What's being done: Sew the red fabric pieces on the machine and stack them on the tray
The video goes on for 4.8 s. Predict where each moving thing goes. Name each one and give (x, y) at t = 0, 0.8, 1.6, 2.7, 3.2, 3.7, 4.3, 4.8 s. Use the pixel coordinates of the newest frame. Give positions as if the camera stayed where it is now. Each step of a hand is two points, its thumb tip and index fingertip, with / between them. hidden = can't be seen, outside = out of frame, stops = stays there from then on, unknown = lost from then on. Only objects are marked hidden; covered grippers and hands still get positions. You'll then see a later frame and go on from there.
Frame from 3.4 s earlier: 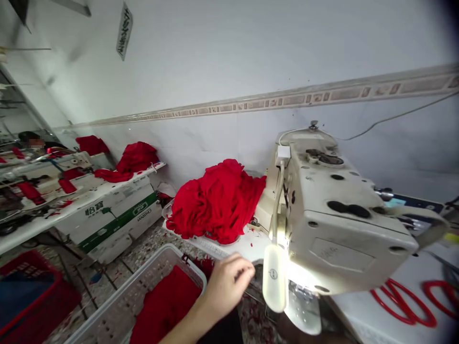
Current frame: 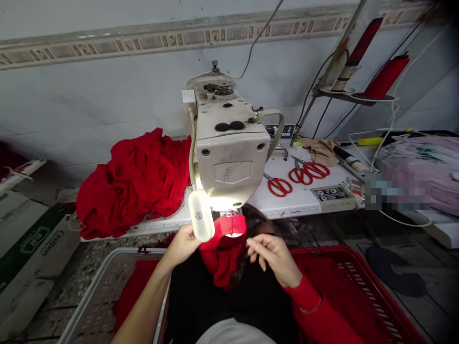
red fabric garment: (225, 248) (252, 255) (235, 253) (236, 234) (225, 248) (223, 274) (219, 243) (225, 285)
left hand: (213, 232)/(208, 238) (238, 287)/(240, 280) (221, 239)/(221, 239) unknown
right hand: (249, 240)/(248, 246) (237, 322)/(246, 307) (242, 237)/(244, 245) (252, 218)/(253, 226) (220, 279)/(212, 277) (227, 289)/(226, 292) (261, 223)/(263, 222) (227, 279)/(229, 283)

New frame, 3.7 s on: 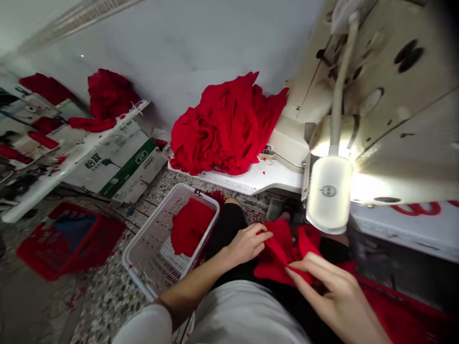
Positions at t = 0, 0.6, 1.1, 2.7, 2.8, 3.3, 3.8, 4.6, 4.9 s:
red fabric garment: (281, 253) (290, 224) (289, 267) (315, 222) (307, 220) (298, 226) (322, 290) (313, 247) (319, 240)
left hand: (263, 241)/(275, 235) (234, 202)/(240, 195) (296, 261)/(284, 262) (298, 207)/(291, 214) (284, 210)/(272, 215) (288, 218)/(281, 220) (319, 285)/(307, 280) (310, 219)/(301, 223) unknown
right hand: (293, 273)/(289, 273) (366, 233)/(364, 231) (296, 264)/(292, 268) (363, 227)/(349, 222) (358, 235)/(340, 227) (320, 248)/(315, 248) (305, 291)/(312, 298) (344, 228)/(347, 243) (355, 214)/(353, 228)

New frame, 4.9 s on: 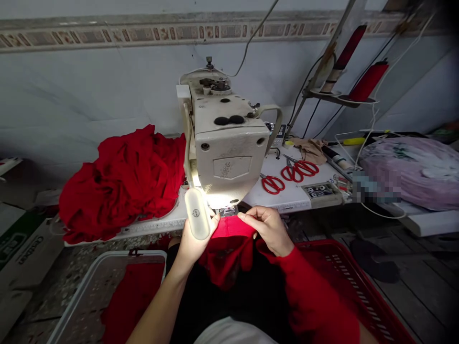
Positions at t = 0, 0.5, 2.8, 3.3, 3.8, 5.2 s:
red fabric garment: (229, 245) (231, 233) hidden hidden hidden hidden
red fabric garment: hidden hidden hidden (128, 167) (180, 268) (229, 253)
right hand: (240, 214)/(245, 223) (248, 217)/(253, 229) unknown

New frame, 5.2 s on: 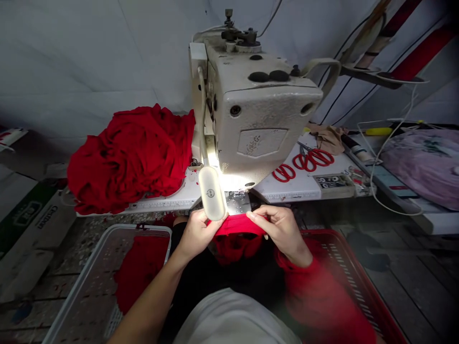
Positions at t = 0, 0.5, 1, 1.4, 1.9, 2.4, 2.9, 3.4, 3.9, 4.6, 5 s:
red fabric garment: (237, 235) (240, 225) (238, 220) (217, 223) (245, 264) (242, 253) (238, 239) (239, 228) (237, 216) (237, 242) (249, 256)
right hand: (249, 214)/(250, 222) (257, 196)/(260, 206) (259, 204)/(258, 208) (236, 228)/(236, 234) (232, 280)/(258, 289) (249, 238)/(247, 246) (248, 216)/(251, 224) (253, 196)/(256, 204) (262, 207)/(261, 212) (227, 261)/(228, 265) (263, 226)/(265, 234)

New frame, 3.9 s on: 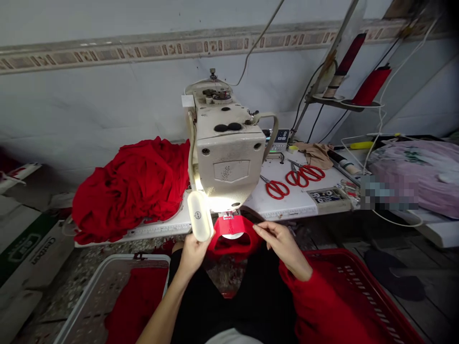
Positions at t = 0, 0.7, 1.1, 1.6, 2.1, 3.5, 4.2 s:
red fabric garment: (232, 237) (234, 266) (245, 280) (242, 253) (235, 271) (230, 237) (234, 267)
right hand: (256, 226)/(256, 232) (224, 289)/(225, 293) (255, 245)/(259, 254) (230, 267)/(229, 262) (244, 255)/(244, 264) (253, 228)/(251, 226) (231, 266)/(229, 276)

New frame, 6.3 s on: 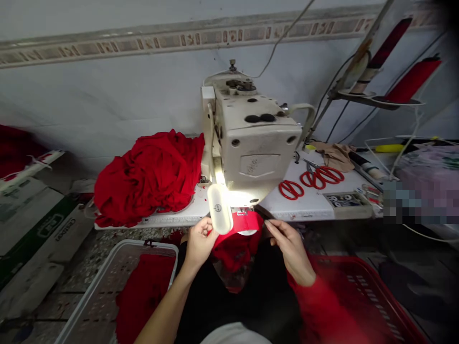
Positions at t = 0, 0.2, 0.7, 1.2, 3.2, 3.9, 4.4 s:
red fabric garment: (237, 239) (221, 247) (256, 258) (295, 270) (285, 273) (287, 267) (285, 266)
red fabric garment: hidden hidden (169, 158) (170, 168) (240, 253) (247, 239) (241, 246)
left hand: (222, 225)/(219, 225) (223, 235)/(224, 241) (191, 174)/(186, 174) (201, 215)/(195, 219) (235, 220)/(230, 222) (236, 208)/(231, 210) (229, 223)/(230, 227)
right hand: (266, 224)/(265, 227) (238, 240)/(233, 240) unknown

